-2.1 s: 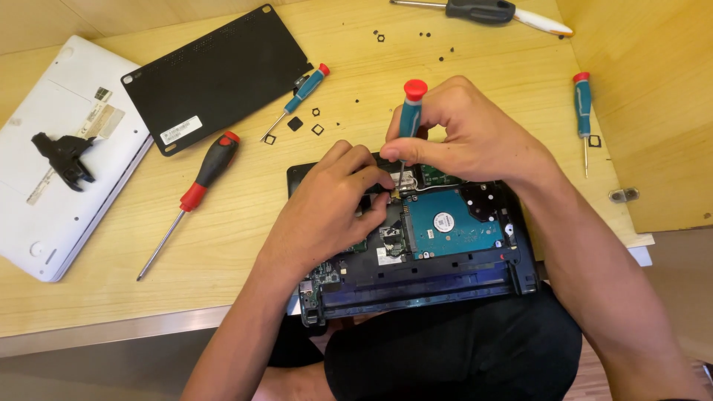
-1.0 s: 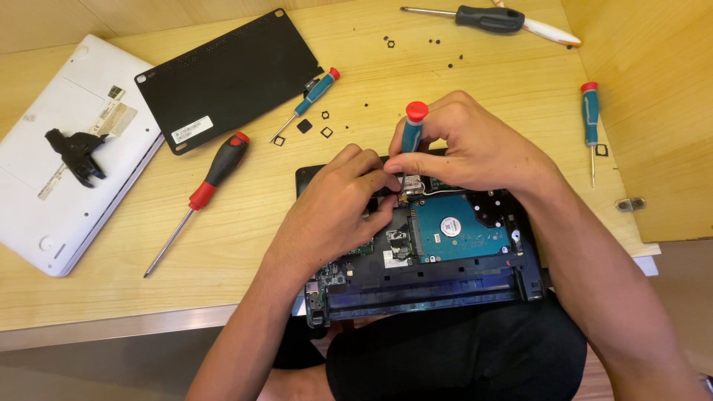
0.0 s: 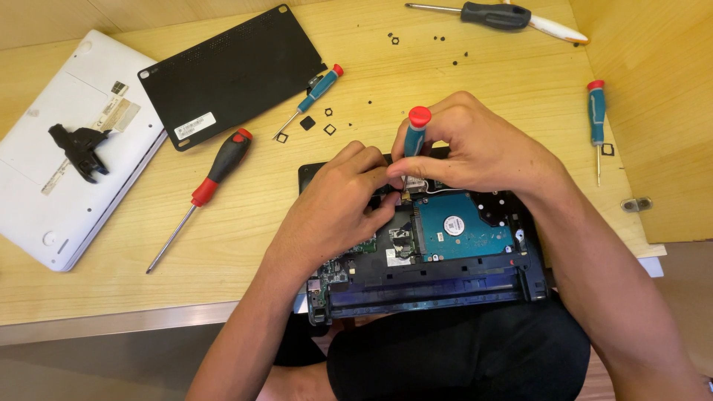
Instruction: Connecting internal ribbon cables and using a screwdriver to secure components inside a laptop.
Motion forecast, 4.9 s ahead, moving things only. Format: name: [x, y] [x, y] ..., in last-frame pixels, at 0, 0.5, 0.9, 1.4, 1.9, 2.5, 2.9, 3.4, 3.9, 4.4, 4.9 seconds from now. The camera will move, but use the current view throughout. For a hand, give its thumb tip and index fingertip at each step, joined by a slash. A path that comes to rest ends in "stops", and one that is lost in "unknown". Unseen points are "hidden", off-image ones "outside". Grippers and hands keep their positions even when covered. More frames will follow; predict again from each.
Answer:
small teal screwdriver with red cap: [413, 140] [411, 147] [411, 154] [405, 155] [410, 156] [425, 163] [424, 156] [429, 160] [417, 151] [418, 155] [428, 159]
left hand: [396, 196]/[399, 183] [414, 189]/[389, 192] [407, 189]/[404, 192] [409, 184]/[404, 187] [413, 183]/[398, 186] [416, 185]/[406, 185] [412, 184]/[404, 196] [416, 183]/[406, 195] [417, 185]/[403, 194] [414, 188]/[407, 195] [415, 187]/[416, 187]
right hand: [387, 175]/[396, 172] [386, 191]/[395, 180] [402, 194]/[399, 179] [395, 185]/[380, 163] [380, 192]/[412, 158] [389, 183]/[442, 165] [406, 190]/[398, 180] [405, 190]/[390, 178] [393, 192]/[397, 178] [410, 180]/[401, 178] [403, 195]/[402, 168]

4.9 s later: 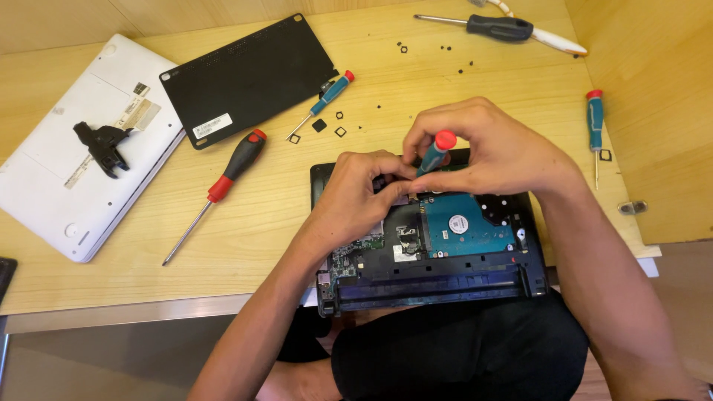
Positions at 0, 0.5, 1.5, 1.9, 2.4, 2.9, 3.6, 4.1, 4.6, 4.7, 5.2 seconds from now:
small teal screwdriver with red cap: [432, 158] [449, 159] [427, 159] [426, 156] [427, 154] [428, 157] [422, 154] [435, 159] [434, 156] [434, 164] [435, 150]
left hand: [419, 185]/[420, 185] [430, 191]/[423, 181] [421, 187]/[421, 196] [424, 183]/[418, 182] [421, 186]/[422, 188] [425, 185]/[413, 186] [417, 183]/[415, 184] [433, 191]/[420, 182] [432, 189]/[420, 181] [424, 185]/[418, 184] [431, 189]/[428, 178]
right hand: [408, 192]/[408, 166] [406, 185]/[443, 170] [416, 190]/[406, 177] [397, 194]/[402, 165] [415, 184]/[407, 168] [413, 187]/[400, 171] [417, 189]/[427, 165] [406, 189]/[446, 164] [408, 186]/[447, 162] [400, 192]/[444, 163] [402, 181]/[441, 159]

